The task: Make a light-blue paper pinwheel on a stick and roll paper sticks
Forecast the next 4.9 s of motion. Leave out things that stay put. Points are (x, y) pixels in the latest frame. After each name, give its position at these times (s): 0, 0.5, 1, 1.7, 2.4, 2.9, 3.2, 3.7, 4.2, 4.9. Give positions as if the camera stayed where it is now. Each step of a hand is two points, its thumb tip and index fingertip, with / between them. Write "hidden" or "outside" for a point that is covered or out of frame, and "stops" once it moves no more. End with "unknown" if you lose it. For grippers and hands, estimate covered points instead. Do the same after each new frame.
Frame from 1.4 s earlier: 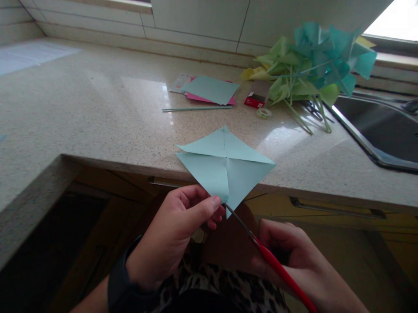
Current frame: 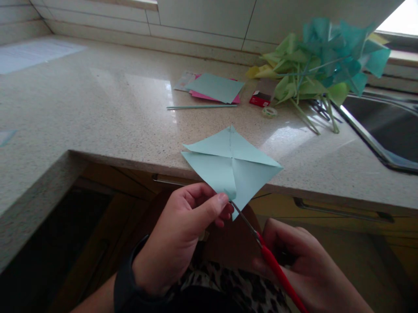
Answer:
light-blue paper square with diagonal cuts: (233, 160) (232, 157) (231, 158) (230, 158) (222, 156) (223, 153) (223, 154) (219, 151) (215, 150) (220, 158)
red-handled scissors: (263, 245) (257, 246) (257, 246) (256, 244) (254, 243) (254, 244) (253, 245) (266, 239) (263, 237) (270, 217)
left hand: (233, 195)/(231, 205) (237, 189)/(234, 197) (234, 190)/(232, 198) (235, 187)/(233, 198) (232, 188)/(231, 199) (234, 190)/(233, 201) (233, 188)/(231, 197) (222, 183)/(222, 193) (213, 182)/(221, 193) (234, 203)/(229, 210)
right hand: (248, 259)/(275, 267) (241, 252)/(269, 264) (241, 255)/(270, 266) (241, 249)/(270, 262) (236, 247)/(264, 262) (239, 251)/(265, 266) (237, 251)/(265, 266) (247, 242)/(269, 260) (247, 243)/(271, 259) (250, 222)/(265, 239)

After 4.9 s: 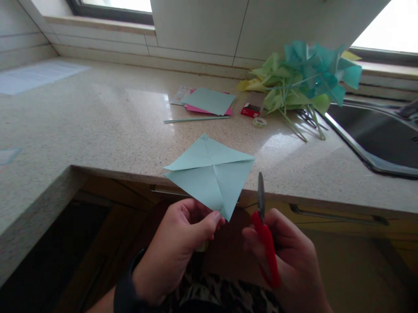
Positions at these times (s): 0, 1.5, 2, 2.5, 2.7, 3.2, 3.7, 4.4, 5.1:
light-blue paper square with diagonal cuts: (213, 168) (214, 174) (224, 157) (220, 154) (220, 154) (222, 159) (228, 163) stops
red-handled scissors: (261, 223) (281, 220) (278, 217) (275, 218) (274, 217) (271, 221) (281, 194) (260, 192) (256, 190)
left hand: (226, 211)/(222, 218) (180, 190)/(182, 200) (191, 159)/(188, 164) (179, 163)/(176, 150) (212, 202)/(218, 181) (225, 205)/(231, 194) (225, 204)/(230, 202) (231, 211)/(224, 212) (225, 205)/(225, 207)
right hand: (242, 229)/(257, 246) (258, 224)/(265, 230) (256, 223)/(262, 229) (258, 222)/(265, 235) (256, 222)/(264, 234) (253, 225)/(262, 237) (250, 203)/(261, 206) (234, 204)/(245, 208) (229, 208)/(243, 206)

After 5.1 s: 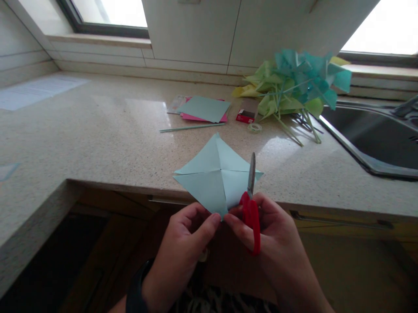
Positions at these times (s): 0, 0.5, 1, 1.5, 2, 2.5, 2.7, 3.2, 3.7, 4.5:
light-blue paper square with diagonal cuts: (221, 171) (219, 172) (211, 174) (208, 175) stops
red-handled scissors: (250, 199) (248, 199) (250, 199) (252, 202) (256, 252) (254, 257) stops
left hand: (220, 215)/(220, 217) (224, 216)/(222, 210) (224, 218)/(227, 213) (223, 218)/(224, 221) (216, 212)/(216, 216) (219, 214)/(216, 218) (218, 215)/(215, 218) (219, 215)/(214, 218) (217, 216)/(212, 220) (219, 216)/(215, 218)
right hand: (224, 219)/(237, 215) (223, 214)/(236, 215) (224, 216)/(236, 214) (229, 217)/(240, 220) (243, 274)/(267, 275) (246, 286)/(263, 282) (244, 283)/(263, 282) (243, 280)/(262, 281) (244, 278)/(262, 279) (242, 280)/(265, 282)

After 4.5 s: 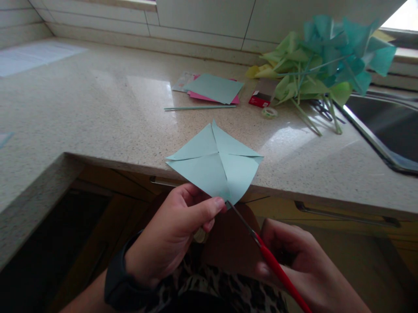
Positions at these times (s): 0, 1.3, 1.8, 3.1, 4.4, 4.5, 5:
red-handled scissors: (261, 245) (268, 250) (269, 250) (267, 255) (263, 250) (263, 250) (268, 256)
left hand: (230, 200)/(225, 202) (228, 197)/(225, 206) (229, 198)/(225, 207) (234, 201)/(233, 207) (230, 192)/(226, 209) (230, 192)/(226, 209) (231, 199)/(230, 204)
right hand: (249, 265)/(271, 268) (255, 269)/(276, 273) (254, 269)/(281, 274) (252, 276)/(276, 278) (244, 263)/(277, 276) (243, 263)/(277, 276) (251, 275)/(285, 283)

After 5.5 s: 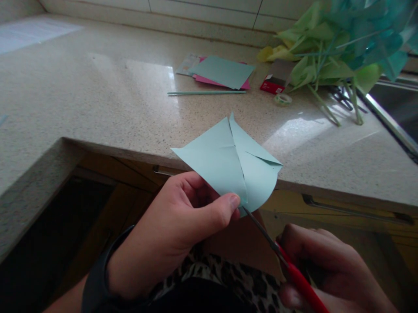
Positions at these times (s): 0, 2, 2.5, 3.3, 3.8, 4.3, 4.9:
light-blue paper square with diagonal cuts: (234, 152) (236, 150) (233, 150) (226, 144) (214, 127) (211, 120) (212, 119)
red-handled scissors: (285, 260) (302, 252) (323, 205) (352, 143) (346, 129) (340, 118) (333, 103)
left hand: (244, 196)/(243, 199) (231, 181)/(230, 199) (236, 200)/(231, 188) (217, 180)/(207, 191) (184, 135)/(179, 132) (184, 111)/(182, 111) (214, 164)/(223, 146)
right hand: (279, 290)/(302, 287) (284, 272)/(308, 274) unknown

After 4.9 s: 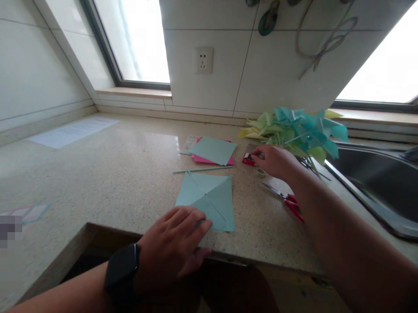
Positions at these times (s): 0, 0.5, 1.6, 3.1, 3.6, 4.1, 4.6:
small red box of tacks: (250, 159) (250, 159) (252, 159) (239, 174) stops
right hand: (252, 155)/(254, 156) (249, 164)/(252, 160) (252, 164)/(251, 164) (242, 173)/(241, 177) (245, 177)/(243, 181) (247, 177)/(248, 180) (232, 192)/(231, 193)

